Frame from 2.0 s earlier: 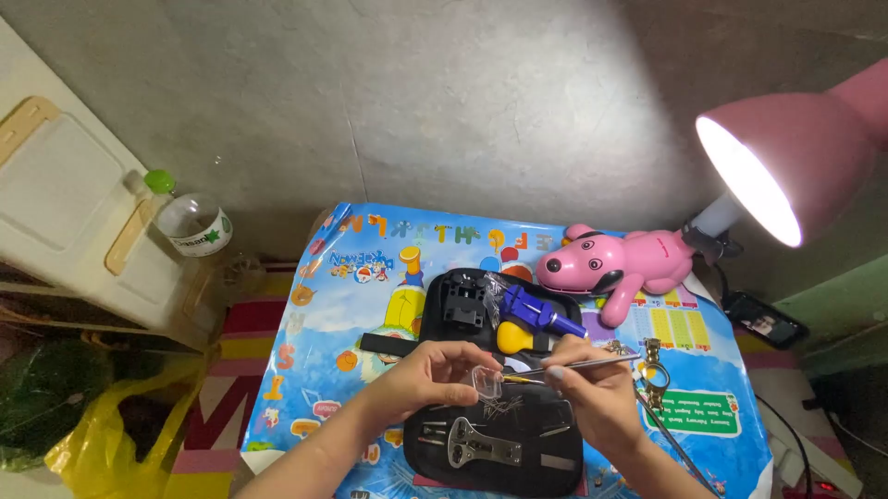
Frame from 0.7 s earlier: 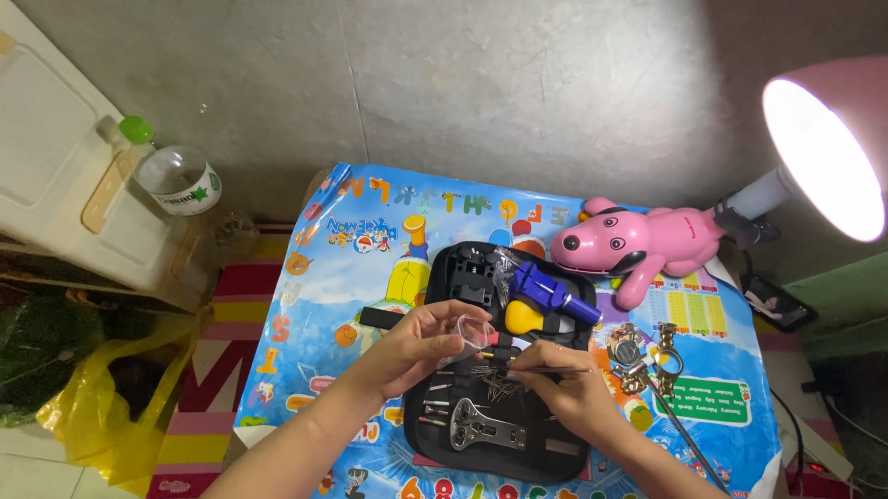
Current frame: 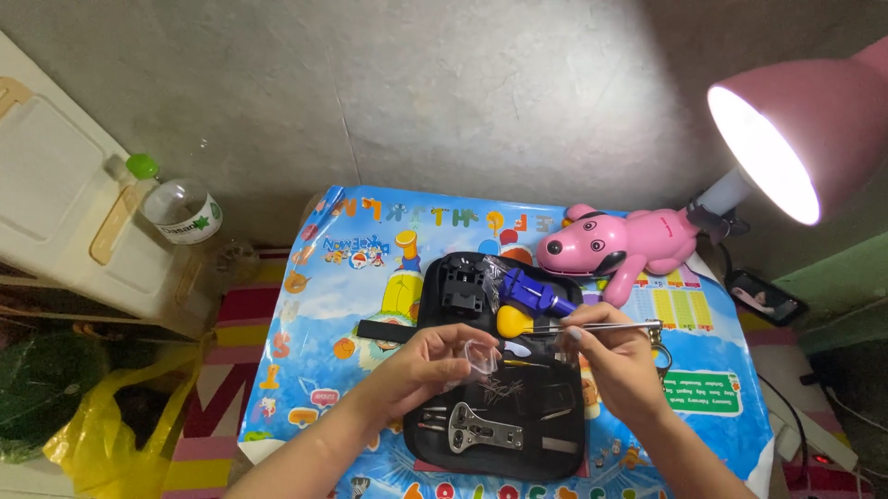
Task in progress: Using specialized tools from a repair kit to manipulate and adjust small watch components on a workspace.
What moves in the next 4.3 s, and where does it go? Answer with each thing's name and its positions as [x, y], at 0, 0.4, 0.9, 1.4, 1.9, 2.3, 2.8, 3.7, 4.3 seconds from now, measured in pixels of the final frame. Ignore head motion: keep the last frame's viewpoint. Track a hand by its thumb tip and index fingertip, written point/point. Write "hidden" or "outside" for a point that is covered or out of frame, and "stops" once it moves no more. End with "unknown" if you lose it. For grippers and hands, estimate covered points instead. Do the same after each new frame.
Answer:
metal tweezers: [590, 327] [564, 354] [557, 362] [581, 360] [574, 341] [538, 363] [555, 358] [541, 374] [569, 358]
right hand: [571, 330]/[566, 325] [538, 363]/[541, 366] [528, 367]/[532, 368] [574, 369]/[566, 364] [552, 344]/[549, 340] [509, 373]/[508, 369] [522, 364]/[525, 370] [511, 379]/[518, 384] [554, 364]/[550, 355]

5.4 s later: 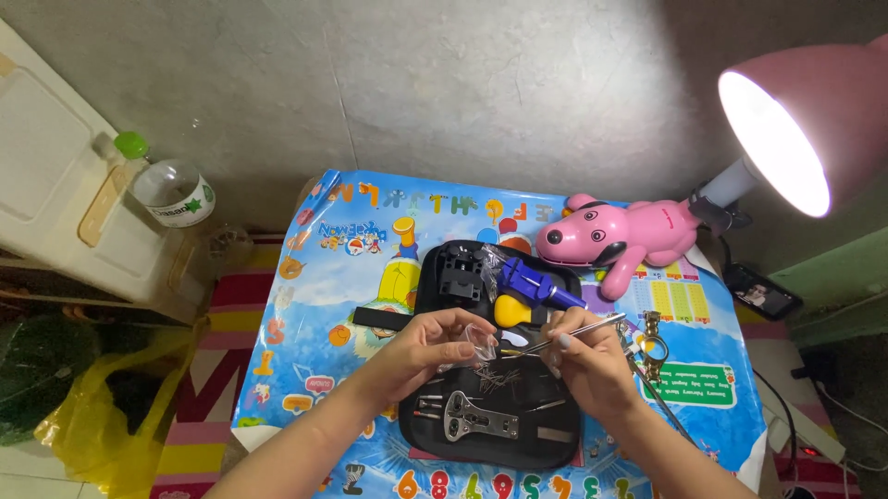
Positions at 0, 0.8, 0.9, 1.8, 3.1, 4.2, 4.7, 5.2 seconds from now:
small clear plastic box: [480, 342] [469, 330] [470, 330] [493, 362] [475, 335] [490, 357] [469, 322] [477, 331]
metal tweezers: [569, 334] [542, 349] [537, 355] [567, 345] [541, 351] [566, 350] [534, 357] [567, 334]
left hand: [475, 349]/[493, 333] [465, 332]/[483, 316] [465, 334]/[485, 316] [488, 375]/[503, 349] [469, 338]/[489, 322] [485, 368]/[502, 345] [462, 319]/[482, 306] [472, 333]/[492, 319]
right hand: [558, 338]/[555, 342] [510, 353]/[513, 354] [506, 359]/[508, 359] [545, 349]/[542, 348] [512, 359]/[515, 362] [542, 355]/[539, 347] [505, 366]/[505, 359] [547, 336]/[555, 349]

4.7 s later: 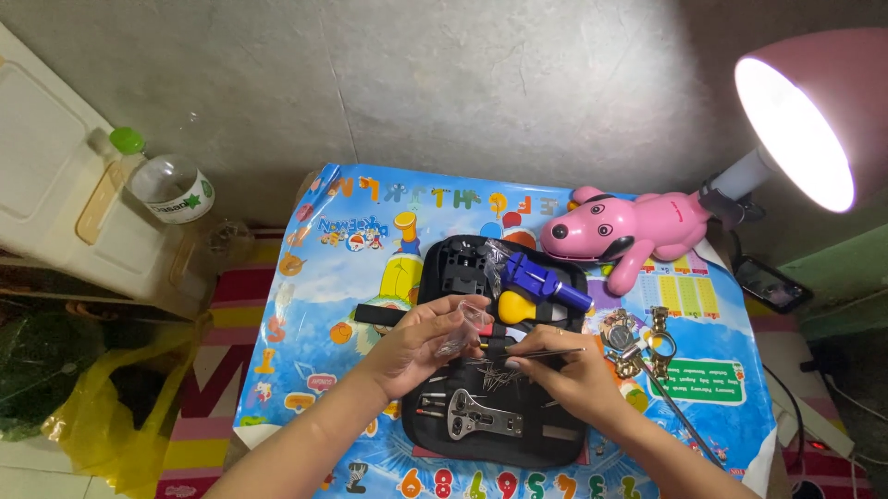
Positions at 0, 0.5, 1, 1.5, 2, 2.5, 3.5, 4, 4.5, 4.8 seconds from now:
small clear plastic box: [472, 319] [479, 329] [478, 330] [474, 326] [485, 347] [475, 329] [480, 335] [481, 336] [482, 337] [470, 324]
metal tweezers: [538, 355] [572, 331] [580, 328] [538, 356] [576, 332] [570, 333] [557, 342] [542, 371] [531, 341] [496, 334]
left hand: [464, 316]/[485, 302] [475, 330]/[495, 316] [471, 332]/[492, 317] [470, 328]/[489, 312] [482, 353]/[501, 333] [470, 331]/[490, 313] [476, 334]/[497, 319] [477, 340]/[496, 324] [480, 339]/[501, 321] [469, 324]/[490, 311]
right hand: [508, 363]/[509, 356] [551, 333]/[559, 346] [557, 329]/[560, 336] [505, 362]/[508, 359] [565, 335]/[566, 338] [540, 333]/[542, 342] [529, 351]/[533, 363] [517, 377]/[527, 377] [517, 351]/[518, 358] [487, 360]/[496, 365]

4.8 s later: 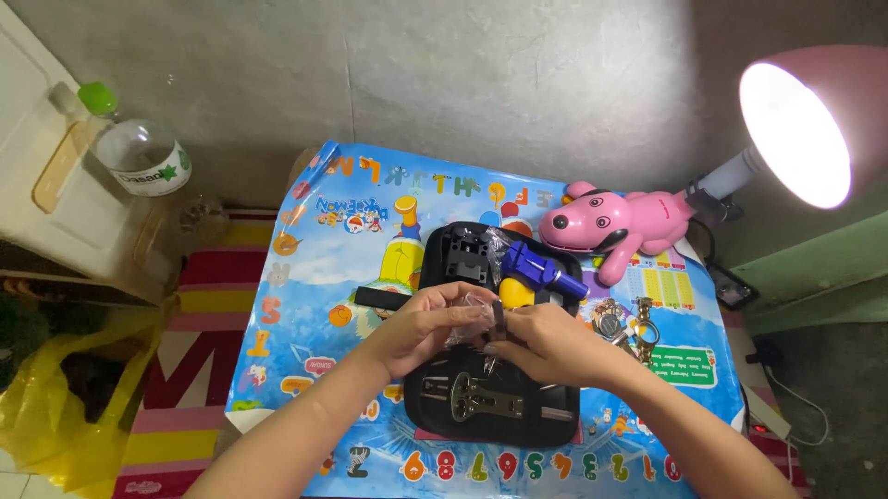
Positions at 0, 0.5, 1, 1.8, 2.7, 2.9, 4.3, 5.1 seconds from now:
small clear plastic box: [477, 309] [475, 305] [474, 304] [474, 309] [485, 316] [462, 313] [473, 322] [489, 330]
metal tweezers: [499, 320] [505, 317] [498, 315] [542, 324] [568, 319] [545, 329] [579, 319] [571, 326]
left hand: [480, 308]/[496, 297] [479, 303]/[496, 293] [479, 304]/[494, 293] [481, 308]/[496, 297] [484, 311]/[503, 306] [463, 277]/[500, 295] [476, 297]/[499, 308] [491, 340]/[504, 314]
right hand: [491, 345]/[498, 350] [499, 336]/[501, 342] [500, 338]/[500, 343] [530, 328]/[524, 338] [542, 324]/[542, 330] [519, 334]/[522, 335] [550, 318]/[545, 321] [555, 331]/[554, 333]

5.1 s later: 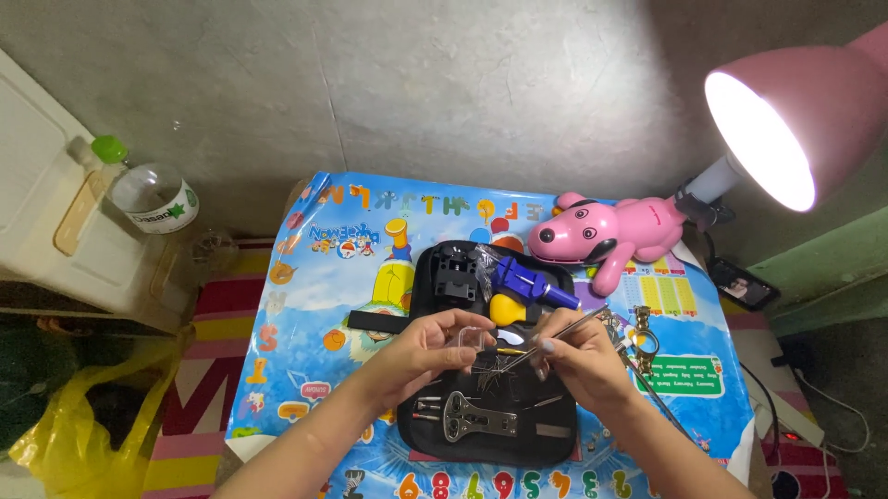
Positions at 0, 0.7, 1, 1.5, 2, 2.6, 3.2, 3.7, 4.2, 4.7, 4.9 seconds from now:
small clear plastic box: [476, 345] [475, 341] [473, 341] [479, 347] [471, 337] [470, 336] [470, 337] [476, 346] [459, 335] [470, 341] [480, 357]
metal tweezers: [558, 337] [533, 351] [527, 354] [544, 353] [556, 323] [525, 353] [550, 339] [555, 339] [537, 371] [568, 366] [572, 346]
left hand: [476, 355]/[491, 328] [475, 346]/[493, 329] [476, 346]/[492, 331] [484, 355]/[496, 339] [475, 341]/[490, 325] [473, 340]/[488, 322] [474, 340]/[488, 322] [482, 353]/[494, 336] [469, 330]/[482, 319] [477, 346]/[489, 328] [483, 370]/[495, 345]
right hand: [542, 343]/[542, 345] [502, 359]/[509, 366] [495, 363]/[501, 366] [539, 357]/[535, 357] [535, 324]/[534, 327] [496, 362]/[499, 366] [518, 350]/[522, 353] [534, 344]/[534, 348] [505, 381]/[516, 385] [531, 380]/[536, 386] [540, 355]/[539, 356]

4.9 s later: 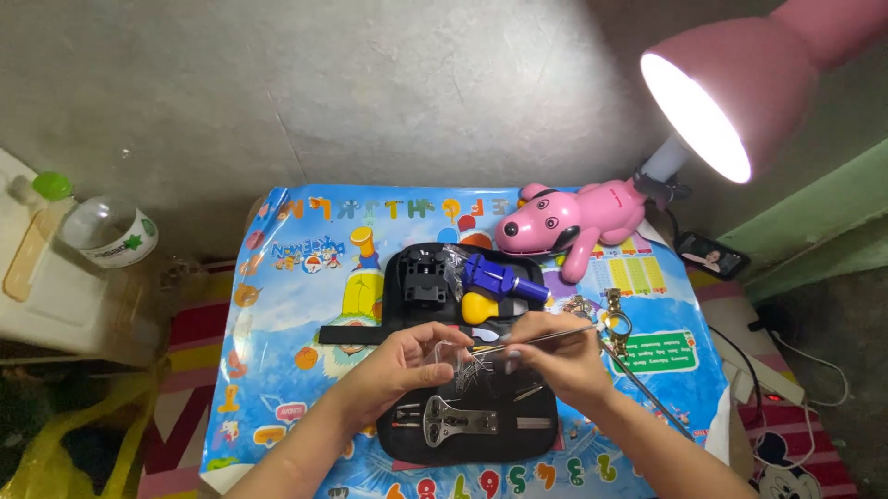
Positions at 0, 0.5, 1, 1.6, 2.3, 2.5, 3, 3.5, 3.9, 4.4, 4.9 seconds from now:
small clear plastic box: [452, 359] [428, 342] [436, 341] [435, 340] [436, 343] [436, 343] [448, 365] [445, 359] [442, 360] [434, 365] [440, 374]
metal tweezers: [538, 340] [513, 344] [518, 327] [512, 338] [512, 339] [510, 340] [543, 327] [546, 318] [519, 336] [522, 333] [533, 351]
left hand: [454, 372]/[467, 345] [433, 331]/[452, 324] [443, 339]/[459, 324] [446, 338]/[462, 329] [451, 344]/[464, 332] [451, 344]/[464, 332] [465, 389]/[474, 351] [467, 378]/[472, 351] [467, 378]/[470, 358] [467, 392]/[455, 368] [470, 405]/[460, 374]
right hand: [508, 352]/[508, 353] [480, 357]/[487, 357] [490, 334]/[493, 333] [482, 348]/[492, 350] [481, 347]/[493, 351] [482, 348]/[490, 350] [521, 332]/[523, 335] [515, 322]/[517, 332] [492, 345]/[505, 346] [491, 344]/[504, 349] [501, 366]/[500, 362]

